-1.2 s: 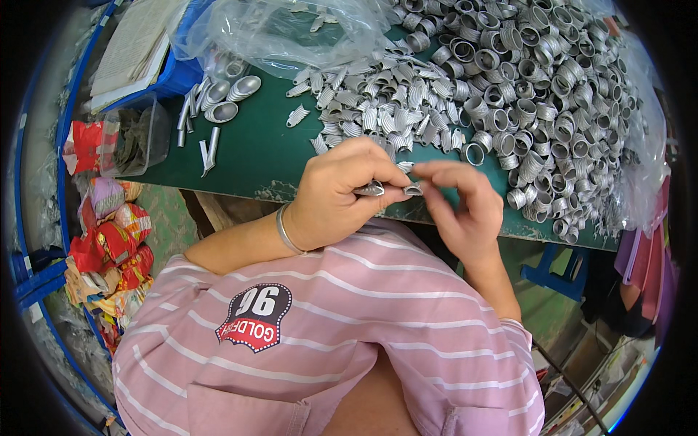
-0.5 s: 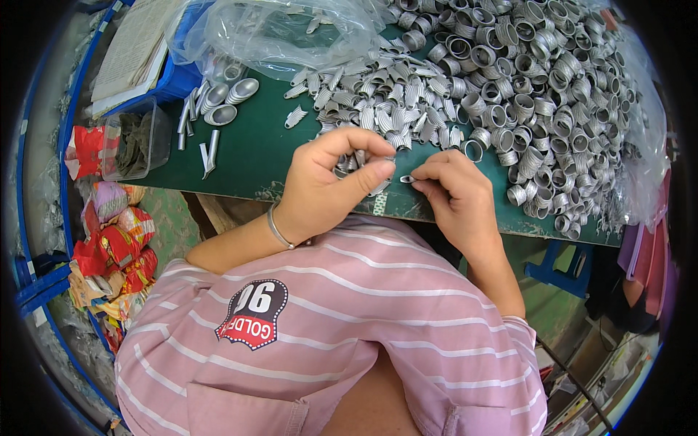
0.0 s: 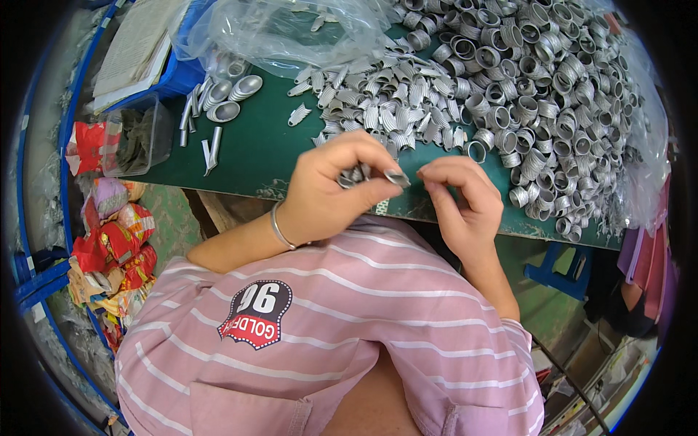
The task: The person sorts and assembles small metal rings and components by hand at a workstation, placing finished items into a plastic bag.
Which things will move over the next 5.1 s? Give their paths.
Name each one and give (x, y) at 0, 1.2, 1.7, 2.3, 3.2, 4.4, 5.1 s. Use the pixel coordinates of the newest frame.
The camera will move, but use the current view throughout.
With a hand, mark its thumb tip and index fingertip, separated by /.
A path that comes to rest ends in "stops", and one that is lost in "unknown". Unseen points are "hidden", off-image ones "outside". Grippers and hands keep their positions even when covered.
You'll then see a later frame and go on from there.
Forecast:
small ribbed metal piece: hidden (406, 169) (423, 191) (383, 175) (395, 200) (393, 211) (391, 207)
small ribbed metal piece: hidden hidden hidden (401, 174) (412, 194) (394, 201) (391, 198)
left hand: (386, 187)/(394, 166) outside (411, 189)/(421, 155) (377, 182)/(375, 169) (385, 203)/(390, 190) (385, 212)/(378, 203) (382, 206)/(393, 186)
right hand: (426, 183)/(428, 176) (417, 179)/(423, 170) (427, 192)/(443, 185) (419, 192)/(409, 181) (415, 194)/(428, 186) (406, 209)/(415, 203) (430, 190)/(435, 188)

